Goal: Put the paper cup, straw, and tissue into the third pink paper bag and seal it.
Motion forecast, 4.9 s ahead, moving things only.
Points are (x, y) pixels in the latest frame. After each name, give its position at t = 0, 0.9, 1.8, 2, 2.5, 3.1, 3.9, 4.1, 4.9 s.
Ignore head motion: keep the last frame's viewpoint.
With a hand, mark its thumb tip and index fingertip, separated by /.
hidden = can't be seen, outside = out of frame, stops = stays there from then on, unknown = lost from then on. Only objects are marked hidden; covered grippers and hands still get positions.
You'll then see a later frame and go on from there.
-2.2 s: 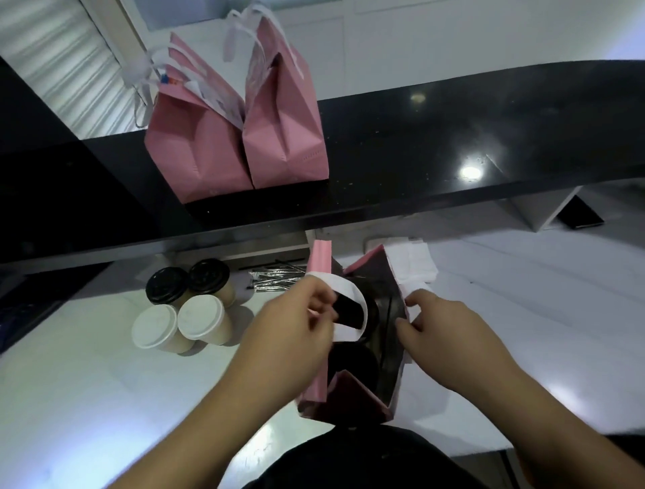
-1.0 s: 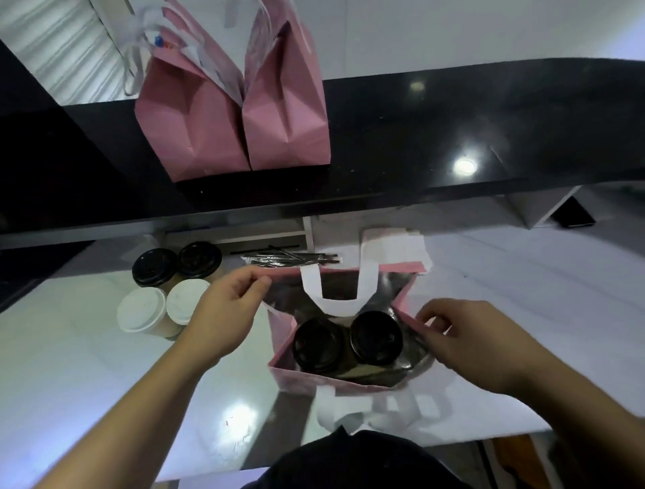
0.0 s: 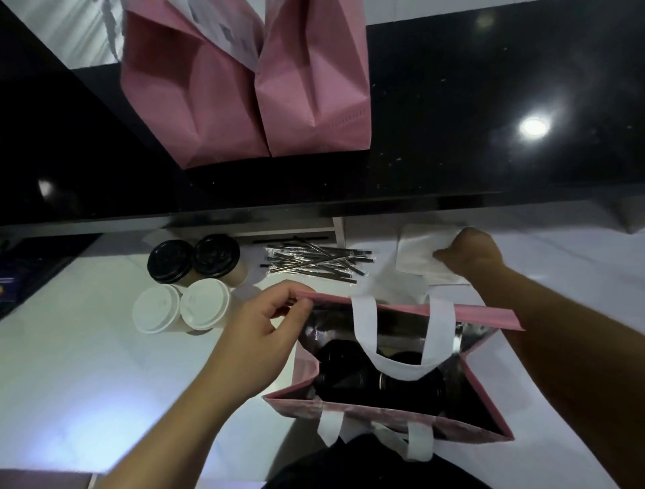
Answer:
pink bag with white handles: (388, 371) (387, 386) (372, 383) (371, 389) (382, 422) (382, 400) (383, 394) (382, 395) (382, 403)
white tissue: (431, 252) (472, 282) (350, 395) (356, 388) (374, 419) (374, 419) hidden hidden hidden
left hand: (303, 298)/(320, 299) (315, 306)/(323, 307) (305, 287)/(315, 295) (303, 292)/(314, 303) (278, 350)/(268, 320) (301, 379)/(317, 361) (306, 356)/(316, 337) (313, 370)/(312, 356) (346, 356)/(349, 345)
right hand: (436, 252)/(457, 249) (506, 254)/(503, 258) (390, 389)/(382, 386) (387, 407)/(375, 397) (474, 471)/(478, 436) (459, 398)/(437, 384) (458, 384)/(467, 358) (459, 387)/(464, 375) (415, 378)/(412, 361)

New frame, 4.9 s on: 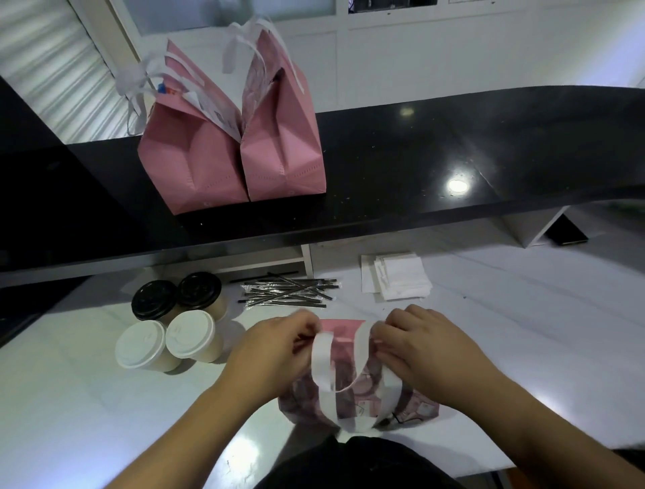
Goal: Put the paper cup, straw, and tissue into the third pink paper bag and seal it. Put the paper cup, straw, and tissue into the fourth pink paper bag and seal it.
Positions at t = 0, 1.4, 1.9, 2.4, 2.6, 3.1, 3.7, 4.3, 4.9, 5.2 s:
pink bag with white handles: (355, 375) (357, 375) (359, 377) (432, 222) (420, 137) (363, 124) (354, 120) (363, 127) stops
left hand: (323, 341)/(324, 332) (286, 346)/(303, 337) (278, 310)/(288, 305) (328, 241)/(328, 237) (365, 208)/(366, 187) (356, 176)/(336, 148) (356, 203)/(336, 184) (436, 369)/(423, 324) outside unknown
right hand: (378, 350)/(374, 340) (426, 351)/(417, 345) (408, 355)/(397, 357) (489, 129)/(497, 158) (461, 36)/(471, 66) (386, 58)/(387, 67) (386, 109)/(396, 94) (484, 394)/(505, 357) outside unknown

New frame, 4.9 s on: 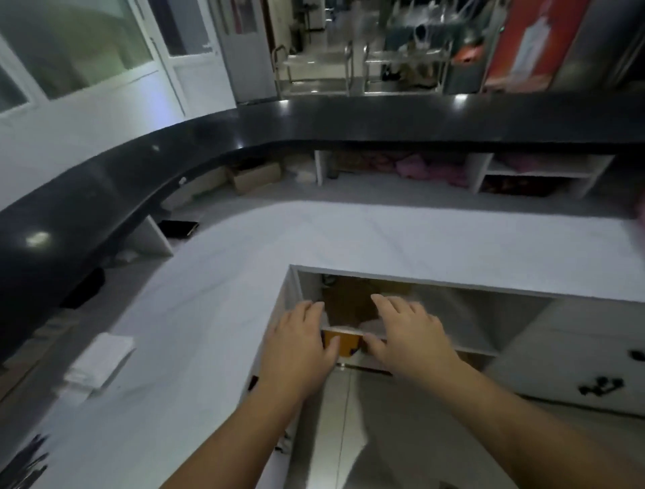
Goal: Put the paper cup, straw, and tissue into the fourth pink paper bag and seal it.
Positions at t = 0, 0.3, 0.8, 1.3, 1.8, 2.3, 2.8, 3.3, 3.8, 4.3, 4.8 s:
pink bag with white handles: hidden outside outside outside outside outside outside (592, 233) (474, 311) (345, 397) (182, 467)
left hand: (339, 333)/(321, 300) (499, 303)/(475, 264) outside outside outside outside outside (612, 197)/(643, 208) (495, 318)/(534, 326) (322, 429)/(356, 443) outside
right hand: (363, 330)/(373, 290) (534, 308)/(548, 270) outside outside outside outside outside outside (514, 260)/(519, 266) (344, 330)/(355, 336) (173, 377)/(187, 376)

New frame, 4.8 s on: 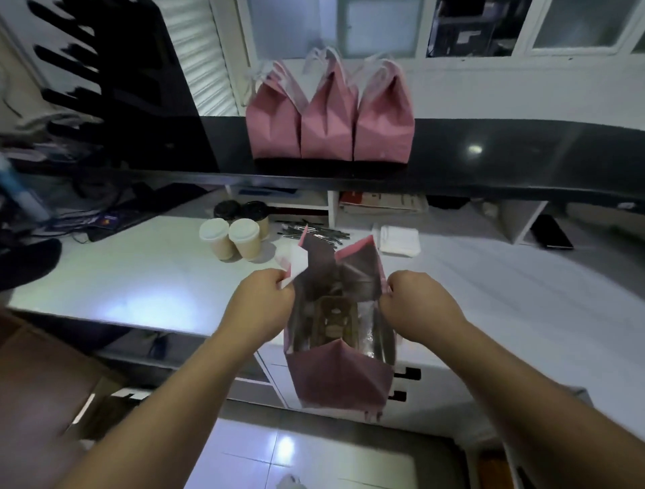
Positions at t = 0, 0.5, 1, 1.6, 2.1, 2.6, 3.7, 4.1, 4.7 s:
pink bag with white handles: (339, 328) (317, 277) (320, 267) (328, 266) (331, 268) (326, 266) (323, 263) (324, 264) (333, 266)
paper cup with white lid: (246, 238) (246, 238) (246, 238) (249, 234) (249, 240) (261, 194) (328, 245) (330, 247) (325, 229)
left hand: (288, 278)/(291, 297) (276, 223)/(281, 219) (290, 219)/(290, 211) (251, 225)/(241, 209) (250, 242)/(241, 221) (264, 204)/(246, 165) (323, 246)/(330, 221) (321, 250)/(330, 226) (244, 218)/(246, 211)
right hand: (392, 297)/(396, 307) (349, 239)/(346, 247) (340, 227)/(340, 235) (346, 222)/(349, 234) (344, 225)/(350, 239) (342, 225)/(346, 240) (358, 229)/(362, 242) (352, 230)/(356, 243) (350, 229)/(354, 244)

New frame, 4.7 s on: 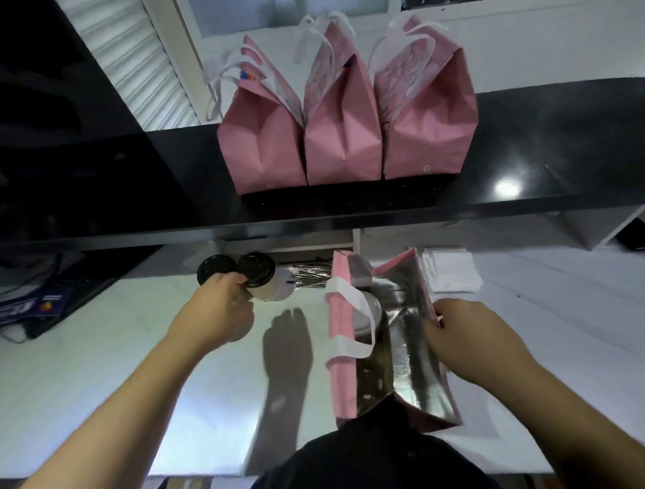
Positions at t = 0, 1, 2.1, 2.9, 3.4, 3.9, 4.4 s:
pink bag with white handles: (388, 343) (385, 345) (381, 355) (381, 343) (410, 331) (413, 327) (410, 324)
paper cup with white lid: (227, 315) (239, 283) (380, 373) (388, 376) (388, 343) stops
left hand: (249, 301)/(247, 286) (238, 317)/(212, 256) (373, 368)/(386, 340) (398, 361)/(401, 339) (303, 280)/(309, 281) (309, 285)/(320, 281) (313, 292)/(323, 289)
right hand: (426, 310)/(439, 337) (420, 316)/(436, 342) (439, 321)/(453, 346) (453, 312)/(457, 334) (467, 298)/(467, 323) (460, 302)/(466, 322) (458, 300)/(457, 316)

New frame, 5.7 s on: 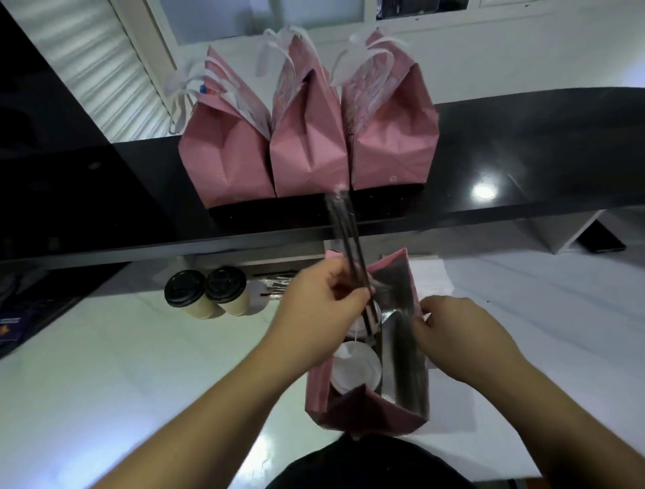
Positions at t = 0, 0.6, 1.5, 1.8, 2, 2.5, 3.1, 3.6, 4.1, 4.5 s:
pink bag with white handles: (368, 348) (376, 354) (363, 358) (372, 363) (377, 362) (380, 355) (382, 344) stops
wrapped black straws: (354, 262) (372, 380) stops
white tissue: hidden hidden hidden (427, 273) (427, 273) (427, 273) (414, 274) (416, 268) (435, 262) (443, 251)
left hand: (364, 292)/(373, 282) (348, 305)/(362, 290) (288, 338)/(296, 334) (289, 296)/(306, 290) (303, 289)/(321, 285) (305, 289)/(320, 287) (308, 293)/(323, 290) (305, 289)/(320, 286) (303, 290)/(319, 286) (316, 291)/(322, 287)
right hand: (413, 310)/(422, 329) (422, 314)/(434, 330) (424, 292)/(418, 294) (450, 347)/(450, 363) (448, 359)/(446, 371) (456, 293)/(446, 287) (422, 283)/(418, 275) (427, 266)/(428, 275) (445, 250)/(441, 253) (459, 238)/(453, 242)

